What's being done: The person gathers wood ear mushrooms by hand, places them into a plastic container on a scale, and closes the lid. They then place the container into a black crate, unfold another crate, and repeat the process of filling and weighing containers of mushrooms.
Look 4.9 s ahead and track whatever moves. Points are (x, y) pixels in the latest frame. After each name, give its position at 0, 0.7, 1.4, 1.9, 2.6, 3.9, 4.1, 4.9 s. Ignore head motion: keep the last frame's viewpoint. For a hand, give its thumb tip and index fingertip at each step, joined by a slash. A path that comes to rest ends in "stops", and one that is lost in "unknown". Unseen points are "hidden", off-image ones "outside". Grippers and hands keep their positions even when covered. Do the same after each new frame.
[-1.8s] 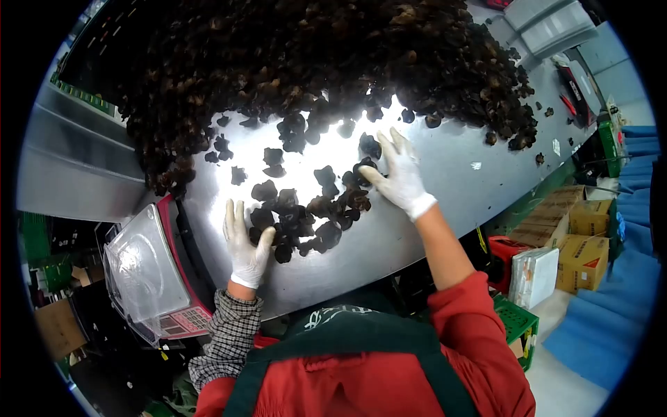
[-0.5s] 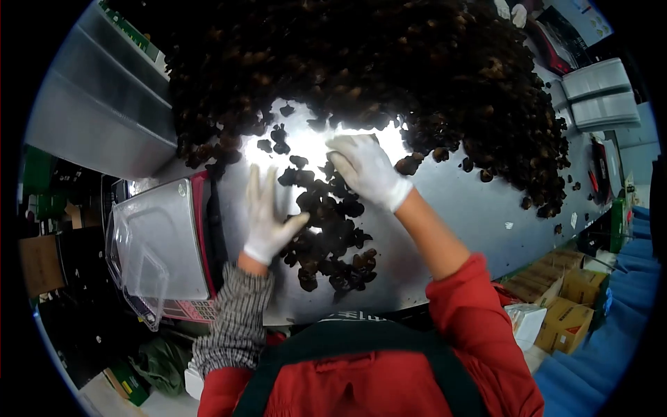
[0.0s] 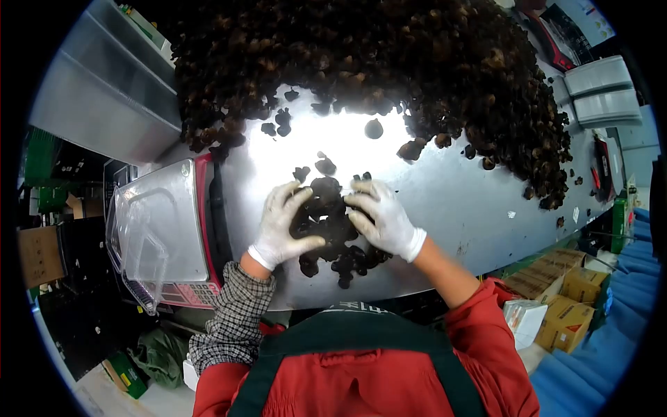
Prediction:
bunch of wood ear mushrooms: (329, 224) (332, 229) (332, 229) (332, 229) (330, 228) (333, 231) (333, 200) (121, 260)
brownish wood ear mushroom piece: hidden (376, 249) (376, 249) (449, 277) hidden hidden hidden hidden
left hand: (321, 244)/(308, 191) (301, 294)/(264, 227) (300, 280)/(262, 205) (305, 287)/(265, 219) (302, 284)/(266, 214) (327, 244)/(328, 204) (337, 218)/(335, 186) (129, 274)/(112, 246)
right hand: (352, 216)/(349, 198) (386, 275)/(398, 222) (397, 246)/(398, 234) (447, 279)/(446, 271) (389, 223)/(385, 216) (346, 246)/(331, 206) (341, 220)/(333, 182) (126, 270)/(108, 244)

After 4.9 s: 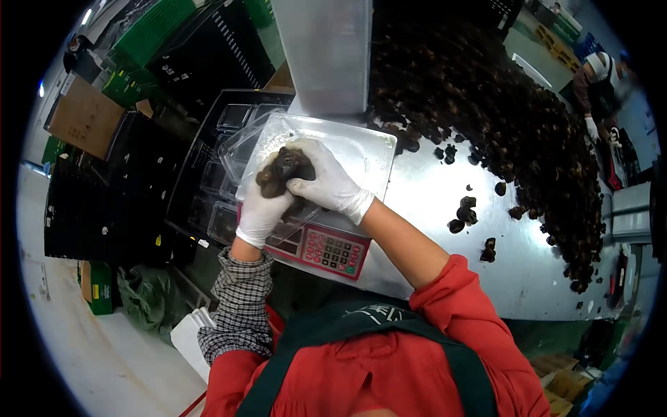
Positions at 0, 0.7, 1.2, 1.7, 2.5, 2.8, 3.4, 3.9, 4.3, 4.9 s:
clear plastic clamshell container: (266, 172) (285, 171) (270, 173) (270, 173) (270, 173) (270, 173) (270, 173) (282, 172) (272, 181) (289, 184)
bunch of wood ear mushrooms: (285, 171) (296, 180) (291, 181) (291, 181) (284, 179) (284, 179) (284, 179) (284, 179) (284, 179) (296, 179)
large dark wood ear mushroom piece: hidden (286, 151) (286, 151) (288, 153) (254, 126) (307, 131) hidden hidden hidden hidden
left hand: (299, 189)/(285, 152) (276, 196)/(264, 158) (215, 170)/(207, 151) (290, 151)/(287, 144) (252, 122)/(257, 120) (297, 132)/(295, 128) (264, 165)/(270, 152) (247, 219)/(255, 213) (233, 212)/(265, 208) (271, 220)/(271, 215)
right hand: (295, 184)/(290, 146) (366, 134)/(358, 127) (356, 195)/(355, 168) (321, 194)/(320, 182) (429, 185)/(433, 174) (325, 156)/(324, 110) (341, 161)/(332, 157) (319, 100)/(322, 112) (323, 98)/(314, 112) (357, 186)/(355, 183)

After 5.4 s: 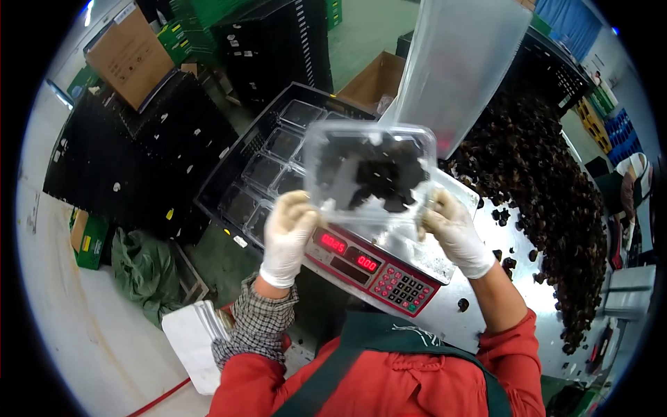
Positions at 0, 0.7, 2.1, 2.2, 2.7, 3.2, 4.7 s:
clear plastic clamshell container: (370, 172) (282, 134) hidden hidden hidden hidden hidden
clear plastic clamshell container: hidden hidden (383, 132) (384, 192) (379, 207) stops
bunch of wood ear mushrooms: (370, 172) (283, 133) hidden hidden hidden hidden hidden
small handful of wood ear mushrooms: hidden (496, 266) (496, 266) (496, 266) (495, 272) (513, 327) (393, 228)
left hand: (315, 212)/(307, 193) (276, 141)/(277, 149) (405, 237)/(403, 236) (397, 264)/(398, 260) (492, 291)/(504, 247) (475, 268)/(480, 262) (409, 227)/(388, 204)
right hand: (423, 211)/(427, 209) (531, 277)/(530, 272) (511, 311)/(519, 299) (512, 308)/(516, 300) (508, 277)/(509, 263) (516, 331)/(519, 322) (409, 251)/(412, 216)

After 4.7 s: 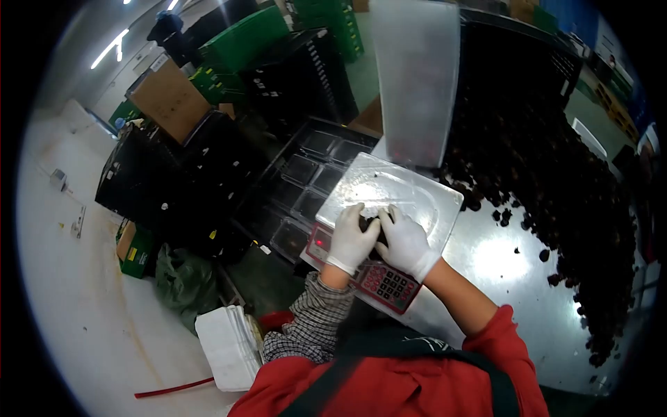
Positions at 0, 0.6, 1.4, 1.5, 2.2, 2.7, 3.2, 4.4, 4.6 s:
small handful of wood ear mushrooms: (370, 225) (381, 235) stops
loose bunch of wood ear mushrooms: hidden hidden hidden hidden (520, 237) (516, 227) (515, 234) (502, 249) (501, 248)
left hand: (376, 221)/(361, 205) (506, 271)/(506, 251) (521, 217)/(512, 197) (530, 227)/(525, 206) (519, 199)/(503, 181) (524, 217)/(517, 197) (523, 238)/(518, 216) (470, 278)/(464, 247) (470, 279)/(464, 247)
right hand: (380, 243)/(380, 212) (533, 296)/(541, 286) (530, 236)/(538, 219) (535, 254)/(541, 234) (564, 285)/(577, 274) (544, 248)/(553, 233) (525, 241)/(531, 223) (466, 207)/(465, 191) (478, 222)/(477, 215)

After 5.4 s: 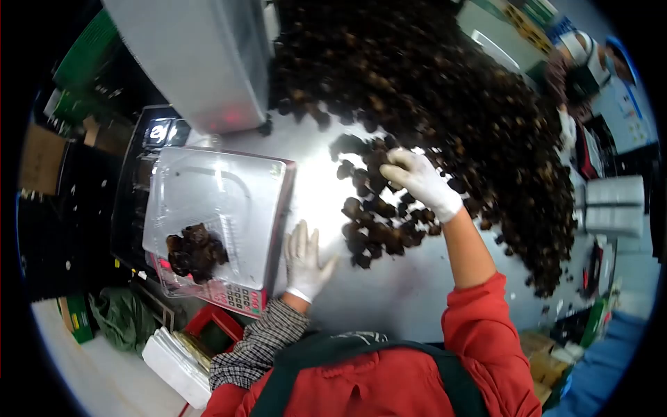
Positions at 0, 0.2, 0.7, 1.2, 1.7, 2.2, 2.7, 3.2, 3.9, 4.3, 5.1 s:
loose bunch of wood ear mushrooms: (380, 203) (380, 203) (380, 203) (380, 203) (380, 203) (380, 203) (380, 203) (376, 224) (377, 226) (381, 239) (378, 246)
brownish wood ear mushroom piece: (394, 167) (424, 272) hidden hidden hidden hidden hidden hidden hidden hidden hidden
brownish wood ear mushroom piece: hidden hidden hidden hidden hidden hidden hidden hidden hidden (414, 174) (498, 294)
left hand: (334, 257)/(315, 230) (350, 271)/(336, 246) (355, 239)/(360, 230) (355, 236)/(343, 211) (355, 236)/(343, 210) (355, 235)/(343, 208) (358, 237)/(344, 209) (361, 291)/(363, 256) (373, 220)/(371, 194) (372, 192)/(369, 172) (390, 159)/(385, 136)
right hand: (384, 171)/(386, 172) (415, 275)/(419, 268) (466, 354)/(474, 344) (378, 292)/(406, 267) (373, 303)/(405, 284) (398, 268)/(430, 250) (460, 290)/(482, 279) (372, 287)/(378, 259) (372, 267)/(372, 237) (420, 166)/(417, 160) (500, 296)/(498, 295)

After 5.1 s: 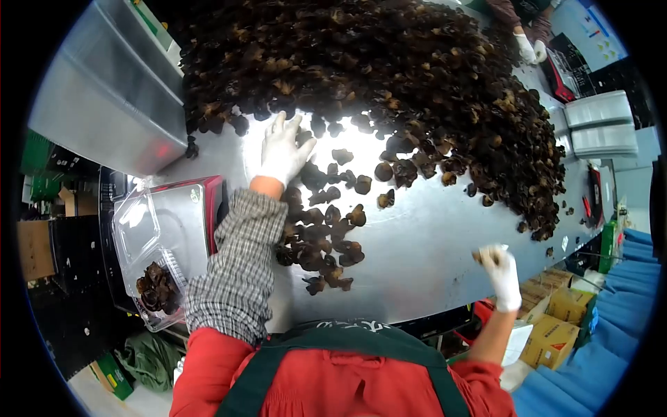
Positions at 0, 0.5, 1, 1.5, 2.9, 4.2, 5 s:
loose bunch of wood ear mushrooms: (323, 235) (321, 229) (320, 229) (319, 238) (323, 245) (327, 251) (318, 252)
left hand: (310, 141)/(298, 118) (291, 223)/(288, 214) (299, 161)/(291, 150) (275, 204)/(273, 197) (297, 241)/(282, 214) (306, 273)/(280, 233) (303, 293)/(260, 259)
right hand: (482, 258)/(479, 256) (351, 168)/(351, 152) (350, 128)/(350, 126) (474, 303)/(479, 294) (404, 246)/(394, 233) (469, 321)/(476, 310) (355, 188)/(337, 173)

